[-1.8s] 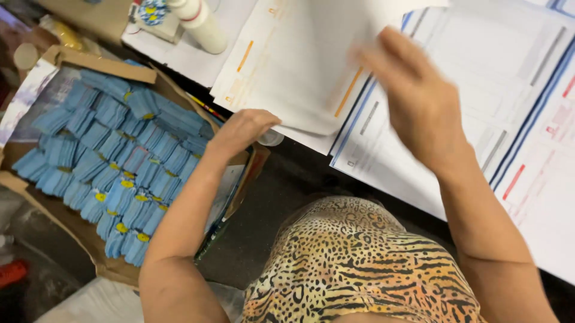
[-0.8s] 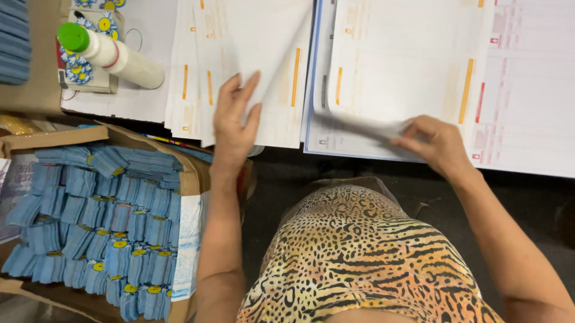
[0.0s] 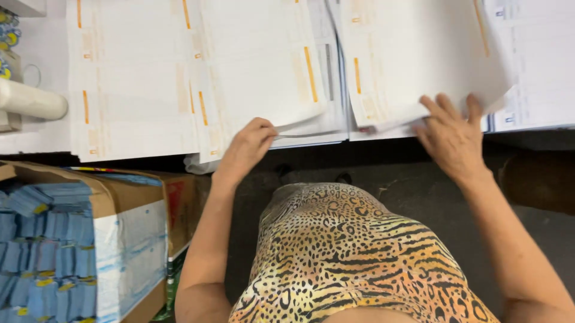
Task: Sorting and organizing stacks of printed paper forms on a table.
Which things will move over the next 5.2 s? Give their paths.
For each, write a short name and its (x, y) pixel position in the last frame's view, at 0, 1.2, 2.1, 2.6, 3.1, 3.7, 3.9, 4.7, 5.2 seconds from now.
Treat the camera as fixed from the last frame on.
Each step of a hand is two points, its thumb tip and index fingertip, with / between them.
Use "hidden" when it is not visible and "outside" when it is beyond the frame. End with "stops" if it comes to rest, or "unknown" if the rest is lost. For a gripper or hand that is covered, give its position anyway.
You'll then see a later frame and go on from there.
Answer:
set of printed forms with orange-marked top sheet: (422, 49) outside outside outside outside outside outside outside outside
set of printed forms with orange-marked top sheet: (259, 63) (289, 40) (343, 25) outside (429, 12) (413, 13) outside (495, 11) outside
left hand: (273, 139)/(274, 135) (319, 101)/(335, 83) (340, 79)/(332, 88) (335, 52)/(332, 19) (460, 107)/(466, 95) (427, 87)/(415, 88) (411, 60)/(400, 50) (574, 75)/(568, 76) outside
right hand: (417, 130)/(425, 124) outside (546, 74)/(544, 68) (559, 65)/(572, 65) outside outside outside outside outside

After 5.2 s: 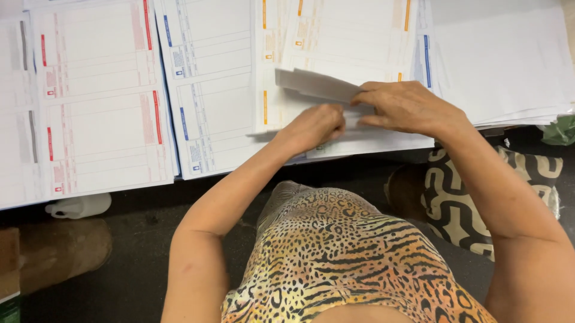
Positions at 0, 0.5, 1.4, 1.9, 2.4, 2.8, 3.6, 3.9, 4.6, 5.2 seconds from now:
set of printed forms with orange-marked top sheet: (350, 45) (329, 57) (293, 77) (256, 70) (267, 74) (275, 77) (267, 91) (274, 99) (296, 97) (305, 101)
blue-marked printed form: hidden hidden (399, 81) (371, 96) stops
left hand: (336, 132)/(336, 131) (262, 22)/outside outside/(217, 4) (136, 94)/(186, 87) (201, 107)/(222, 97) (187, 110)/(208, 108) (191, 107)/(206, 105) (204, 120)/(199, 103) (230, 121)/(217, 104) (198, 109)/(214, 105)

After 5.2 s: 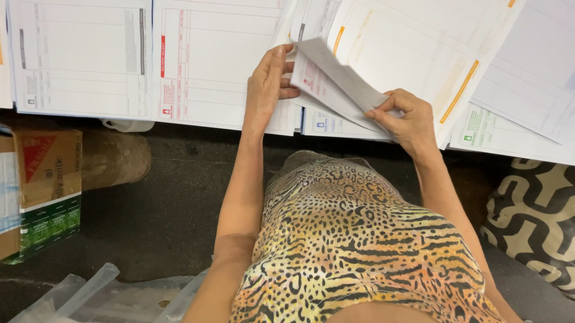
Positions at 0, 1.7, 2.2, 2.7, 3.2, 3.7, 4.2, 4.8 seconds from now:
set of printed forms with orange-marked top sheet: (409, 54) outside (537, 63) outside (427, 63) (535, 72) (428, 69) (430, 62)
set of printed forms with orange-marked top sheet: hidden (374, 63) (327, 57) (362, 72) (295, 62) (367, 60) (326, 89) (333, 92)
left hand: (278, 49)/(291, 47) (331, 90)/(306, 41) (254, 65)/(236, 30) (291, 93)/(281, 54) (325, 103)/(319, 81) (298, 89)/(265, 49) (298, 56)/(293, 48) (299, 70)/(287, 56)
right hand: (368, 113)/(377, 113) (549, 117)/outside (492, 121)/(501, 120) outside (363, 151)/(362, 138) outside (341, 141)/(350, 111) (386, 111)/(398, 114)

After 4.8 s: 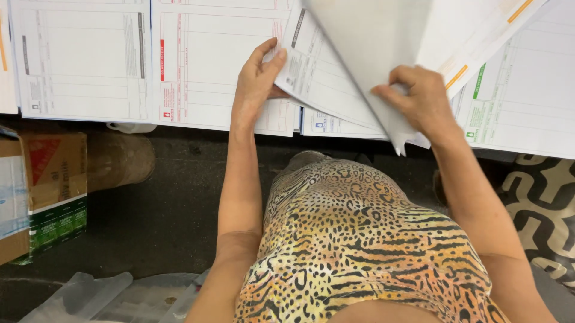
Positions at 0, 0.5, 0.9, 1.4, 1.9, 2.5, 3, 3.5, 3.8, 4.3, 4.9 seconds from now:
set of printed forms with orange-marked top sheet: (413, 40) (424, 42) (453, 39) (411, 41) (451, 29) (446, 40) (425, 29) (540, 29) (569, 9) outside outside
set of printed forms with orange-marked top sheet: (319, 76) (330, 87) (351, 56) (321, 78) (354, 70) (357, 75) (356, 45) hidden hidden hidden hidden
left hand: (283, 54)/(272, 42) (321, 34)/outside (289, 71)/(267, 34) (288, 26)/(300, 34) (297, 58)/(290, 60) (307, 42)/(308, 39) (311, 26)/outside outside outside (361, 3)/outside (307, 53)/(306, 31)
right hand: (373, 93)/(386, 96) (346, 116)/(363, 82) (482, 18)/outside (361, 101)/(360, 80) (438, 68)/(406, 55) (412, 84)/(403, 70) (420, 84)/(404, 62) outside outside outside outside

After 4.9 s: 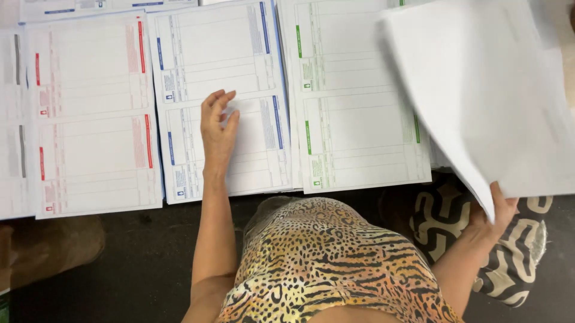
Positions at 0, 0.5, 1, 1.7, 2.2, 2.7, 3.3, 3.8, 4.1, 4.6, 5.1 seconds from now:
set of printed forms with orange-marked top sheet: (485, 99) (472, 107) hidden hidden hidden hidden hidden hidden hidden hidden hidden
set of printed forms with orange-marked top sheet: hidden hidden hidden outside outside outside outside outside (154, 193) (179, 191) hidden
left hand: (239, 112)/(236, 95) (228, 153)/(227, 136) (157, 216)/(153, 202) (105, 284)/(106, 268) (65, 303)/(69, 284) outside/(18, 310) outside outside outside outside (62, 267)/(66, 251)
right hand: (497, 182)/(515, 173) (504, 121)/(521, 118) (293, 122)/(284, 109) (91, 231)/(80, 223) (6, 255)/outside outside outside/(1, 234) (0, 282)/outside (145, 275)/(143, 254) (154, 246)/(158, 239) unknown

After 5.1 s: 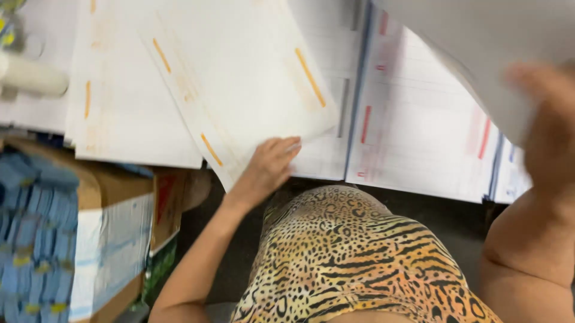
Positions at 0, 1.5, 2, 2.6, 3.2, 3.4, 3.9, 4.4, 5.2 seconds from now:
set of printed forms with orange-marked top sheet: (238, 81) (432, 32) (407, 54) (393, 51) (417, 40) (408, 41) (460, 58) (458, 78) (439, 70)
left hand: (286, 165)/(295, 147) (410, 146)/(438, 135) (396, 165)/(405, 151) (394, 152)/(391, 150) (389, 123)/(360, 96) (398, 130)/(402, 102) (463, 138)/(494, 127) (466, 186)/(473, 173) (398, 147)/(392, 145)

